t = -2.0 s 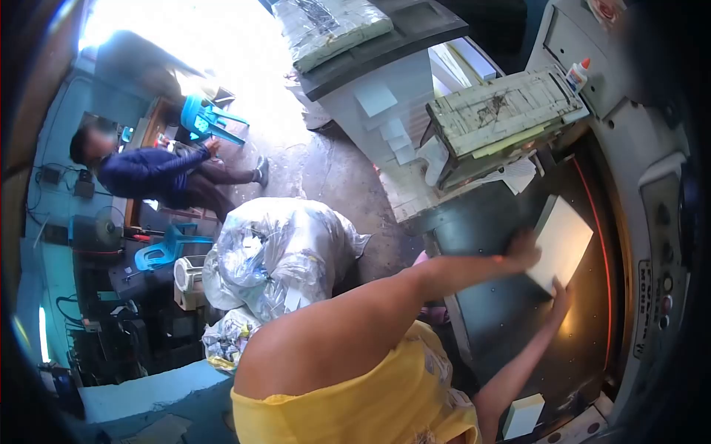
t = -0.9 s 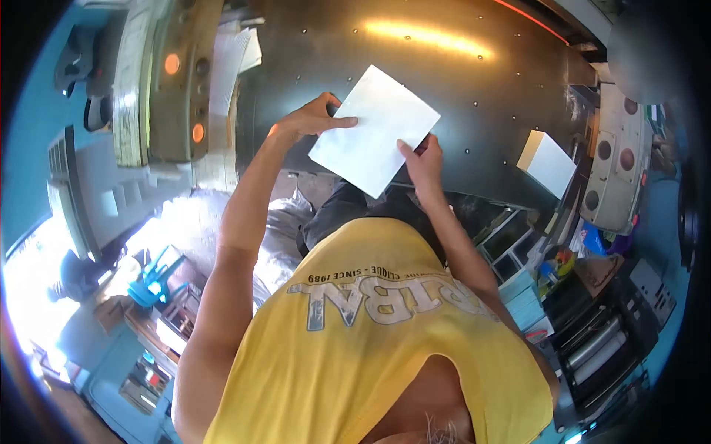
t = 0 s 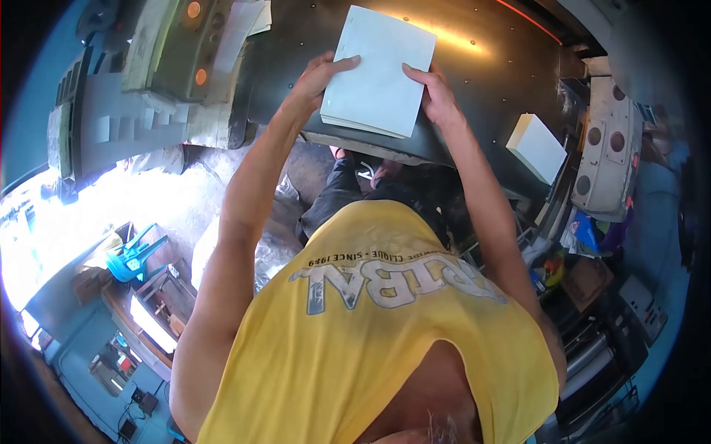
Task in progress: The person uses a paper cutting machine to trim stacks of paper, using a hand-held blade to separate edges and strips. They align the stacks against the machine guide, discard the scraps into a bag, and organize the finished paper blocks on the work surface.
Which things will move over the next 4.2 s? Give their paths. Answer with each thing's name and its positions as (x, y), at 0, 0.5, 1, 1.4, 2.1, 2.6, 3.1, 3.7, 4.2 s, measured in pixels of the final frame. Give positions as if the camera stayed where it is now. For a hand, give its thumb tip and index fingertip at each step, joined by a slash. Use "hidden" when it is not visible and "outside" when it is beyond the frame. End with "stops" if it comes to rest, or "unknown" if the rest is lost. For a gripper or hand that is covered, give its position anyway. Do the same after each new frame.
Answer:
white and yellow paper stack: (378, 73) (401, 45) (400, 59) (397, 64) (412, 65) (406, 53) outside outside outside
left hand: (359, 60)/(356, 61) (364, 57)/(359, 33) (373, 73)/(369, 57) (377, 84)/(375, 63) (371, 75)/(359, 37) (384, 31)/(389, 28) outside outside outside
right hand: (405, 67)/(403, 57) (428, 70)/(455, 38) (430, 88)/(461, 60) (424, 99)/(449, 67) (428, 62)/(437, 21) (440, 80)/(442, 80) (413, 19)/(417, 21) outside outside

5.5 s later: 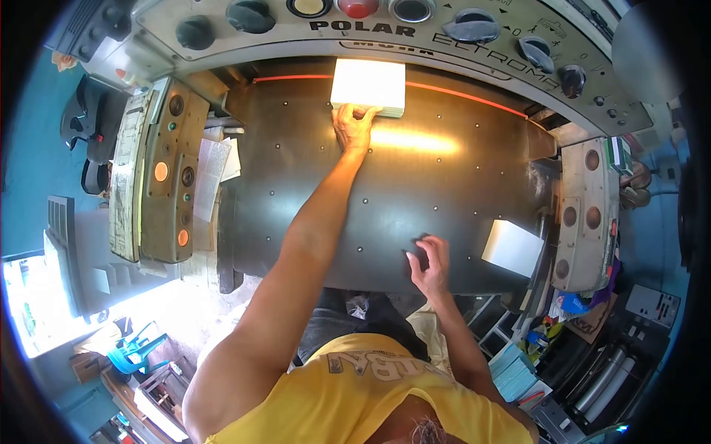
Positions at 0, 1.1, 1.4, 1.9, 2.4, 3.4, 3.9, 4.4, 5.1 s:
right hand: (409, 253)/(419, 242) (401, 255)/(416, 238) (398, 293)/(405, 286) (445, 279)/(436, 268) (439, 278)/(435, 272) (437, 284)/(432, 276) (419, 278)/(428, 274) (414, 281)/(429, 274) (430, 305)/(446, 301)

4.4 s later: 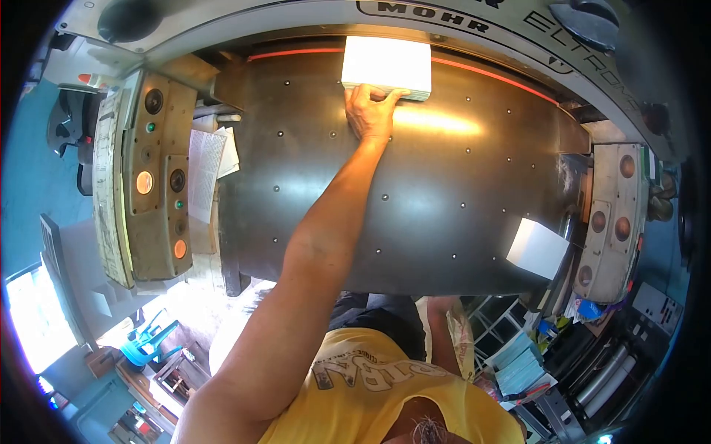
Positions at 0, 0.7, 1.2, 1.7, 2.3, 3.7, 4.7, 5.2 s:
left hand: (402, 93)/(383, 99) (404, 97)/(384, 98) (283, 291)/(281, 263) (277, 267)/(262, 226) (355, 31)/(371, 37) (323, 45)/(344, 41) (328, 46)/(336, 40) (400, 96)/(383, 98)
right hand: (433, 276)/(449, 268) (449, 304)/(465, 299) (504, 310)/(517, 296) (498, 303)/(512, 291) (452, 50)/(425, 48) (408, 94)/(431, 65) (409, 89)/(431, 65) (398, 211)/(418, 190)

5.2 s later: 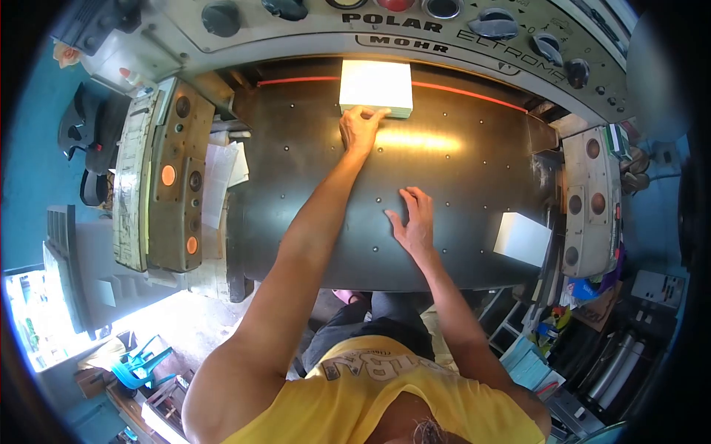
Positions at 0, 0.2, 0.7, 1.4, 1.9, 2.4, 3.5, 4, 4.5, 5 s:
white and yellow paper stack: (375, 88) (376, 87) (376, 91) (377, 94) (377, 94) (377, 94) (377, 94) (377, 96) (275, 168) (278, 181)
left hand: (387, 113)/(373, 117) (386, 110)/(373, 117) (386, 110)/(372, 117) (286, 299)/(289, 271) (279, 294)/(285, 268) unknown
right hand: (390, 209)/(407, 189) (387, 211)/(403, 192) (387, 210)/(401, 193) (500, 308)/(515, 297) (499, 295)/(515, 274) (499, 295)/(514, 274) (452, 264)/(476, 246) (403, 98)/(409, 102) (297, 175)/(313, 165) (399, 70)/(417, 77)

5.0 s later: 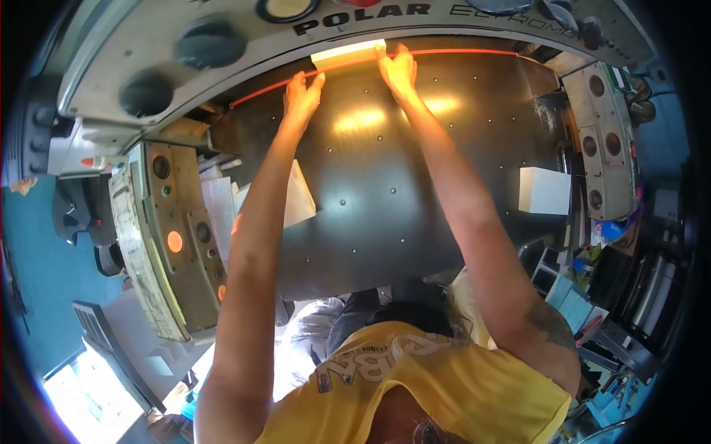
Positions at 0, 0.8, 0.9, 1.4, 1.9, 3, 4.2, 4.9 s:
white and yellow paper stack: (295, 196) (295, 196) (295, 196) (295, 196) (295, 196) (348, 98) (353, 187) (339, 215)
small white paper block: (349, 54) (424, 190) (442, 216) (497, 230) (506, 229) stops
left hand: (318, 75)/(300, 73) (399, 204)/(381, 197) (416, 225)/(399, 215) (477, 245)/(460, 230) (271, 239)/(249, 241) (326, 128)/(312, 111) (349, 155)/(349, 126) (330, 194)/(325, 179)
right hand: (374, 48)/(395, 49) (443, 200)/(456, 185) (459, 227)/(472, 214) (510, 240)/(518, 230) (445, 247)/(453, 222) (389, 110)/(385, 91) (379, 156)/(388, 125) (372, 223)/(379, 194)

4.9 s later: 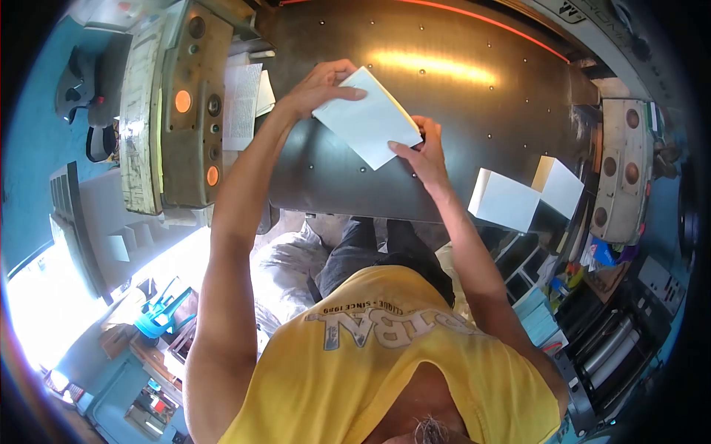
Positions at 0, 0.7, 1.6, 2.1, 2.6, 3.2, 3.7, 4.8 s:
white and yellow paper stack: (368, 118) (379, 91) (402, 63) outside outside outside outside outside
left hand: (365, 95)/(363, 83) (355, 110)/(348, 66) (365, 82)/(367, 84) outside outside outside outside outside
right hand: (394, 142)/(409, 119) (409, 107)/(414, 76) (421, 66)/(424, 66) outside/(412, 8) outside (411, 2)/outside outside (470, 72)/(488, 61)

